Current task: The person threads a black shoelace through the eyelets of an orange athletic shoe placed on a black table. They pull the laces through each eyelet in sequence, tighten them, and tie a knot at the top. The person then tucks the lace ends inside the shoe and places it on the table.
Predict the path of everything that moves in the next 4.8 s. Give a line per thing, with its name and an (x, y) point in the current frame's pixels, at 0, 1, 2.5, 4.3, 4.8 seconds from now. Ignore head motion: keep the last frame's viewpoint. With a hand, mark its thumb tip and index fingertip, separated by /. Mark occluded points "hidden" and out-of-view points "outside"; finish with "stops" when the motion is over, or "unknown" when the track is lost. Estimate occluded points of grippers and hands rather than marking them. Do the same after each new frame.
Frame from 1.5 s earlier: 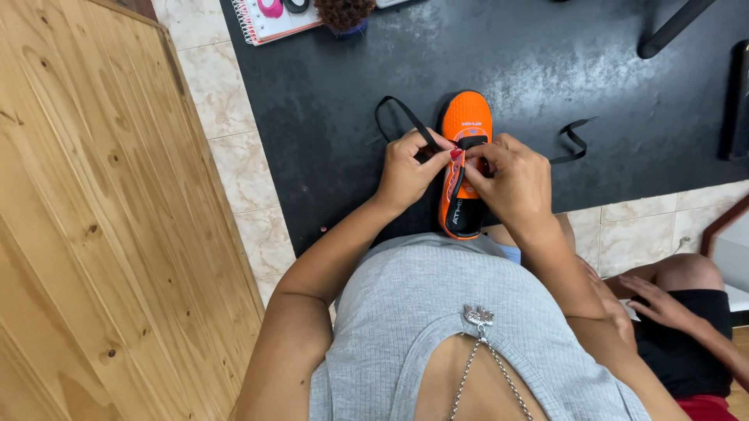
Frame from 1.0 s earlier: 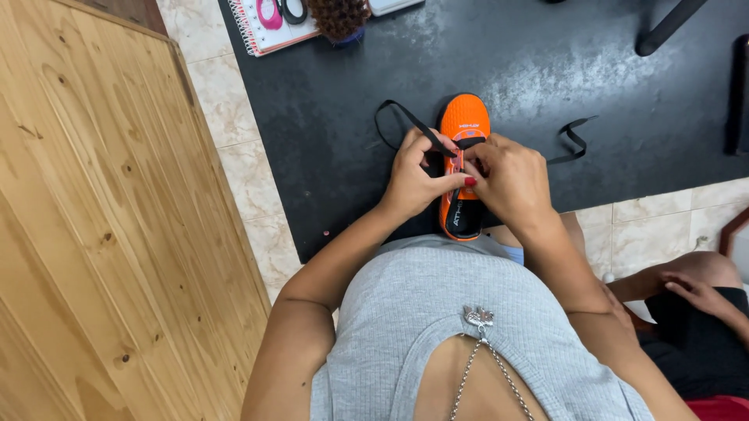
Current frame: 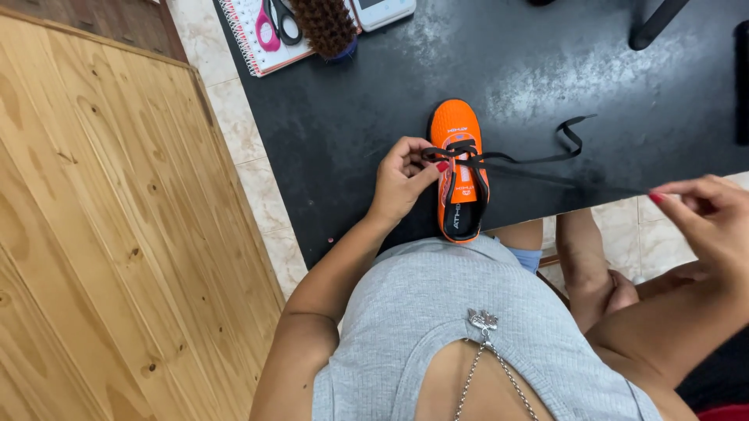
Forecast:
left hand: (446, 166)/(435, 155) (443, 167)/(439, 173) (454, 186)/(444, 167) (501, 178)/(500, 181) (475, 231)/(486, 230)
right hand: (659, 190)/(660, 186) (485, 173)/(488, 170) (566, 185)/(565, 193) unknown

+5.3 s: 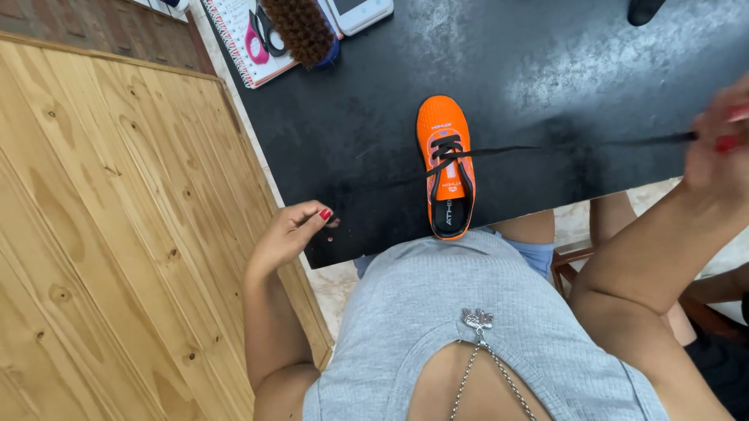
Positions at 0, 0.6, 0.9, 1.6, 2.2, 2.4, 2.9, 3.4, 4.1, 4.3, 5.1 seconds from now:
left hand: (330, 211)/(337, 222) (451, 178)/(451, 176) (450, 173)/(451, 167) (455, 173)/(452, 166) (452, 171)/(447, 169) (447, 172)/(443, 172) (367, 190)/(368, 190) (363, 208)/(365, 210) (256, 221)/(251, 223) (245, 225)/(239, 231) (378, 267)/(380, 265)

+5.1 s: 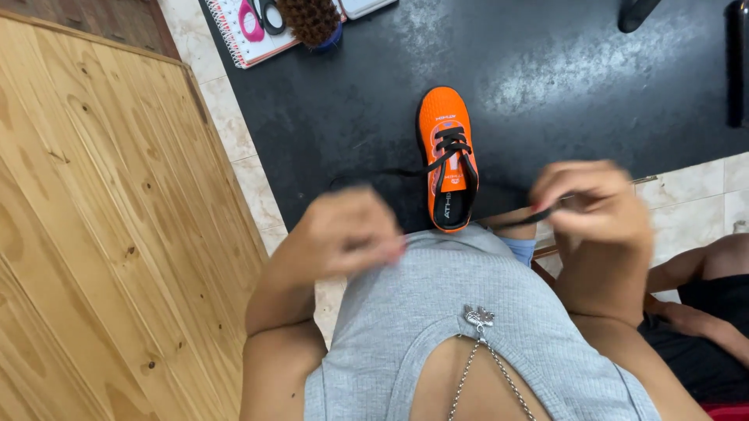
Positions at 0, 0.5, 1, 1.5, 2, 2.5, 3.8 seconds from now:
left hand: (399, 250)/(400, 249) (430, 176)/(424, 197) (255, 222)/(276, 246) (324, 184)/(335, 173) (438, 163)/(437, 154) (441, 159)/(438, 151) (451, 182)/(434, 160)
right hand: (535, 208)/(533, 211) (522, 173)/(522, 137) (469, 171)/(464, 160) (461, 167)/(455, 160) (456, 167)/(453, 157) (459, 169)/(454, 158) (485, 173)/(490, 170)

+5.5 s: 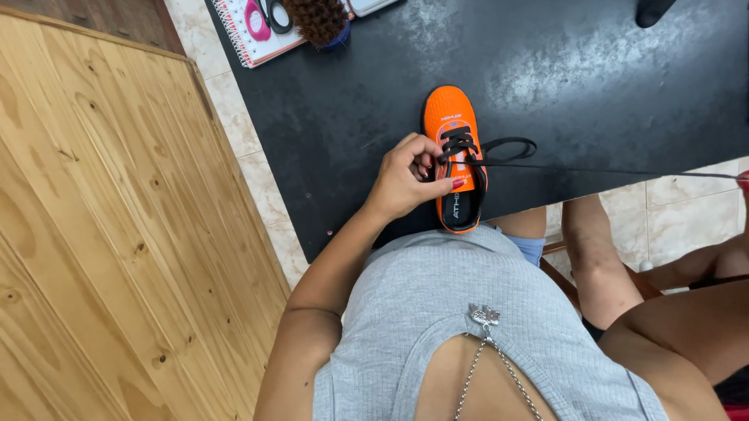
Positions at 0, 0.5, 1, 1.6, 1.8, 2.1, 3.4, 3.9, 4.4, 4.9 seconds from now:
black shoelace: (462, 151) (462, 145) (461, 141) (459, 151) (464, 149) (464, 150) (462, 134) stops
left hand: (457, 184)/(441, 161) (459, 185)/(435, 167) (524, 177)/(527, 185) (513, 198)/(523, 200) (488, 224)/(490, 218) (365, 184)/(367, 188) (472, 169)/(467, 157) (469, 163)/(473, 153) (468, 162)/(462, 163) (470, 163)/(463, 163)

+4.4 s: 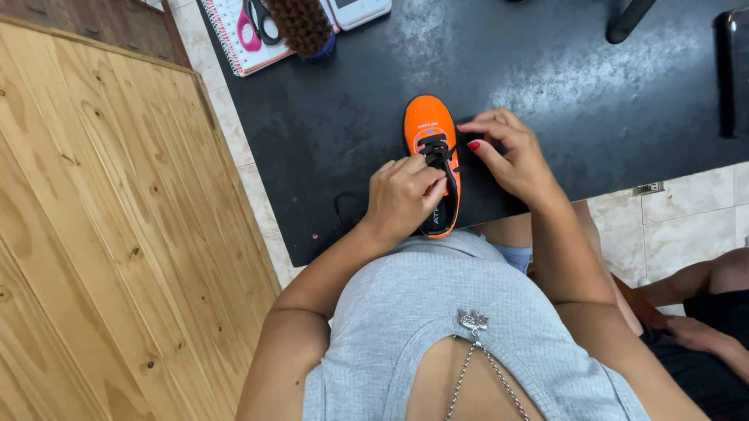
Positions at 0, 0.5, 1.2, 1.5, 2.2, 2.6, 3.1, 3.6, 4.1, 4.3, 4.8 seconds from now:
left hand: (445, 177)/(440, 178) (447, 178)/(441, 178) (448, 179)/(441, 179) (444, 180)/(440, 182) (322, 208)/(321, 213) (293, 214)/(295, 217) (340, 258)/(346, 259) (428, 178)/(424, 176) (428, 166)/(427, 182) (427, 170)/(421, 195) (298, 199)/(310, 226)
right hand: (472, 139)/(461, 123) (463, 149)/(462, 143) (473, 161)/(468, 149) (453, 191)/(465, 149) (452, 188)/(455, 148) (456, 186)/(460, 151) (435, 199)/(425, 188) (554, 174)/(560, 159) (459, 181)/(460, 165) (457, 183)/(462, 166) (458, 178)/(455, 169)

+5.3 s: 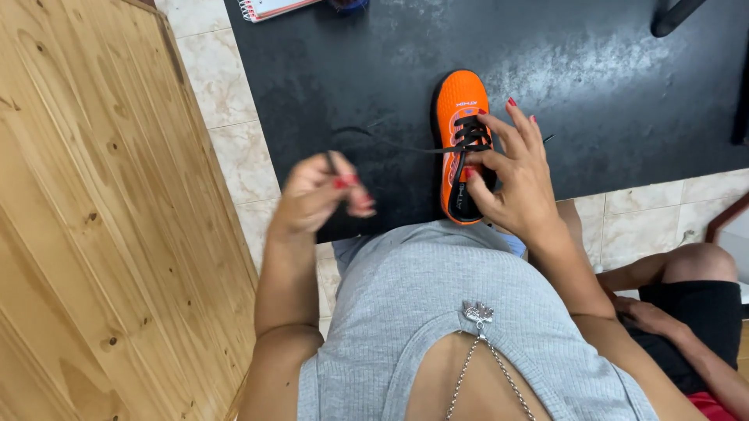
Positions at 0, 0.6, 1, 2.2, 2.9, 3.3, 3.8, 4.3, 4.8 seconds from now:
left hand: (345, 183)/(349, 184) (452, 161)/(449, 154) (448, 162)/(449, 158) (452, 165)/(450, 159) (461, 180)/(438, 177) (448, 165)/(434, 149) (441, 158)/(445, 161) (467, 187)/(455, 140) (462, 181)/(451, 139)
right hand: (469, 169)/(469, 163) (465, 178)/(467, 165) (458, 182)/(466, 166) (463, 166)/(468, 160) (566, 217)/(565, 214) (585, 224)/(575, 225) (575, 223)/(565, 222) (587, 221)/(582, 221) (671, 233)/(667, 228)

